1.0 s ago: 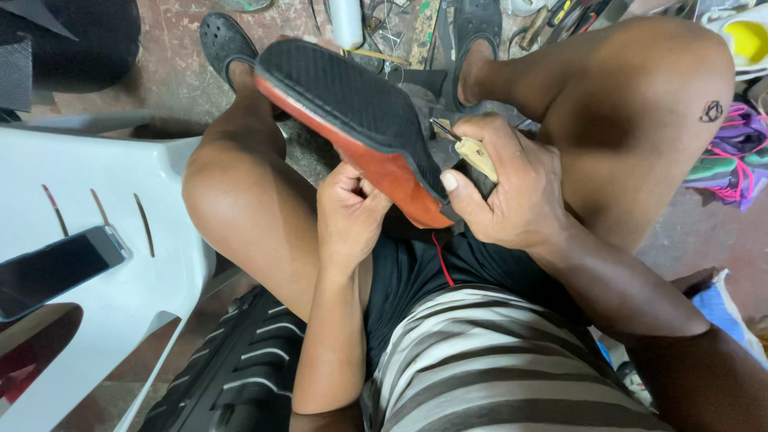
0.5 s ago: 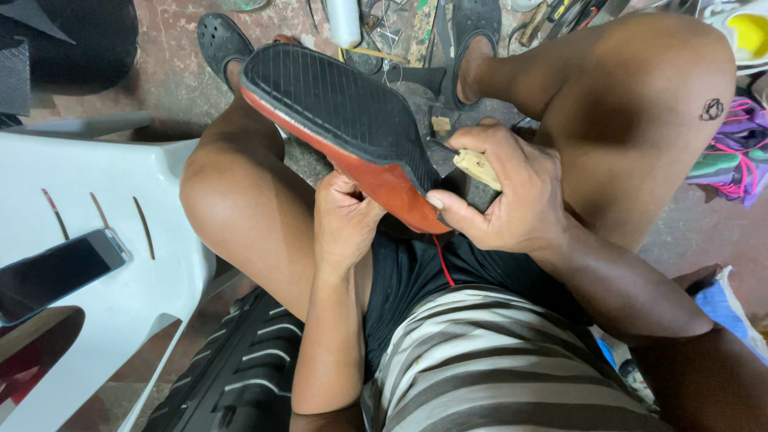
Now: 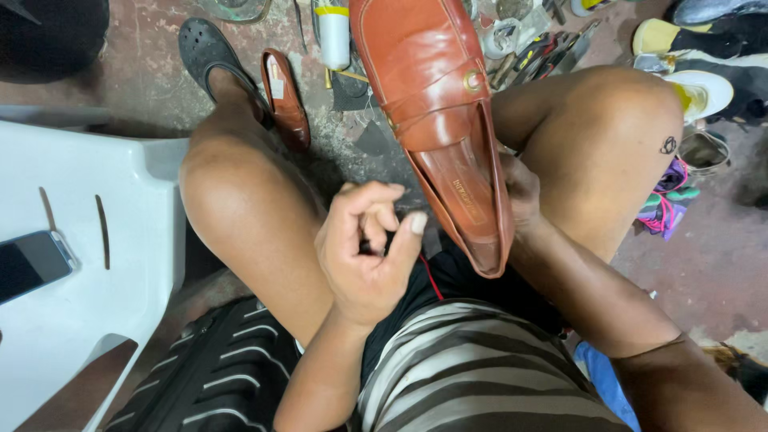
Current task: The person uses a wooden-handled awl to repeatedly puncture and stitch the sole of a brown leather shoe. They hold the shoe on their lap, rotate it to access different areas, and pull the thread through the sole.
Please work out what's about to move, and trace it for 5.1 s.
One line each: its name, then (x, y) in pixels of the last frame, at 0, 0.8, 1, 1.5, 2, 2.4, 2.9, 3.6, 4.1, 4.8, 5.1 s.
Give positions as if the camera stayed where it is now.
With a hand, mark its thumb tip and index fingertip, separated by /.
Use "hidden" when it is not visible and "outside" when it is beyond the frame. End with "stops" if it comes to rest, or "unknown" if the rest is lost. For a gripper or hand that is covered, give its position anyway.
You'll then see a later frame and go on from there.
brown leather loafer with black sole: (432, 114) (389, 147) (391, 146) (365, 141) (354, 136) (354, 145) (358, 145) (340, 158) (322, 181) (292, 122) (351, 118)
wooden-handled awl: hidden hidden hidden (452, 171) (463, 157) (466, 168) (466, 174) (511, 140) (490, 168) (631, 155) (687, 150)
left hand: (419, 208)/(393, 185) (433, 198)/(435, 162) (434, 201)/(434, 159) (412, 198)/(405, 155) (399, 187)/(388, 157) (399, 184)/(389, 153) (403, 182)/(395, 154) (388, 188)/(371, 152) (369, 193)/(355, 146) (349, 177)/(338, 165) (375, 169)/(366, 167)
right hand: (493, 155)/(442, 132) (454, 174)/(408, 142) (452, 174)/(410, 146) (448, 141)/(421, 164) (425, 167)/(445, 167) (424, 175)/(453, 173) (429, 188)/(455, 181) (483, 137)/(469, 138) (449, 208)/(475, 173) (521, 181)/(543, 170) (747, 126)/(700, 130)

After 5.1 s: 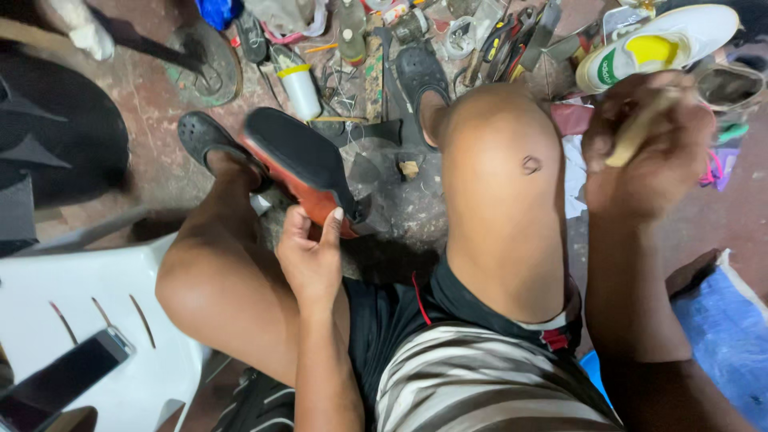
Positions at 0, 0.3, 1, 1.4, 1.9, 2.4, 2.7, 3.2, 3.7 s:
brown leather loafer with black sole: (305, 168) (363, 152) hidden hidden hidden hidden hidden hidden hidden
wooden-handled awl: (636, 130) (538, 130) (463, 107) (428, 106) (441, 113) (443, 97) (433, 93) (433, 97) (441, 116)
small dark gray scrap: hidden hidden hidden (388, 108) (410, 125) (396, 100) (407, 105) (408, 108) (419, 119)
left hand: (338, 208)/(330, 208) (363, 183)/(351, 181) (347, 164)/(361, 164) (382, 110)/(380, 94) (406, 125)/(405, 119) (385, 91)/(394, 95) (397, 98)/(404, 96) (401, 103)/(405, 101) (419, 111)/(421, 111)
right hand: (694, 92)/(643, 106) (553, 113)/(534, 107) (468, 102)/(462, 94) (428, 109)/(418, 98) (439, 113)/(432, 108) (436, 100)/(428, 92) (428, 98)/(416, 87) (426, 99)/(415, 88) (434, 118)/(424, 113)

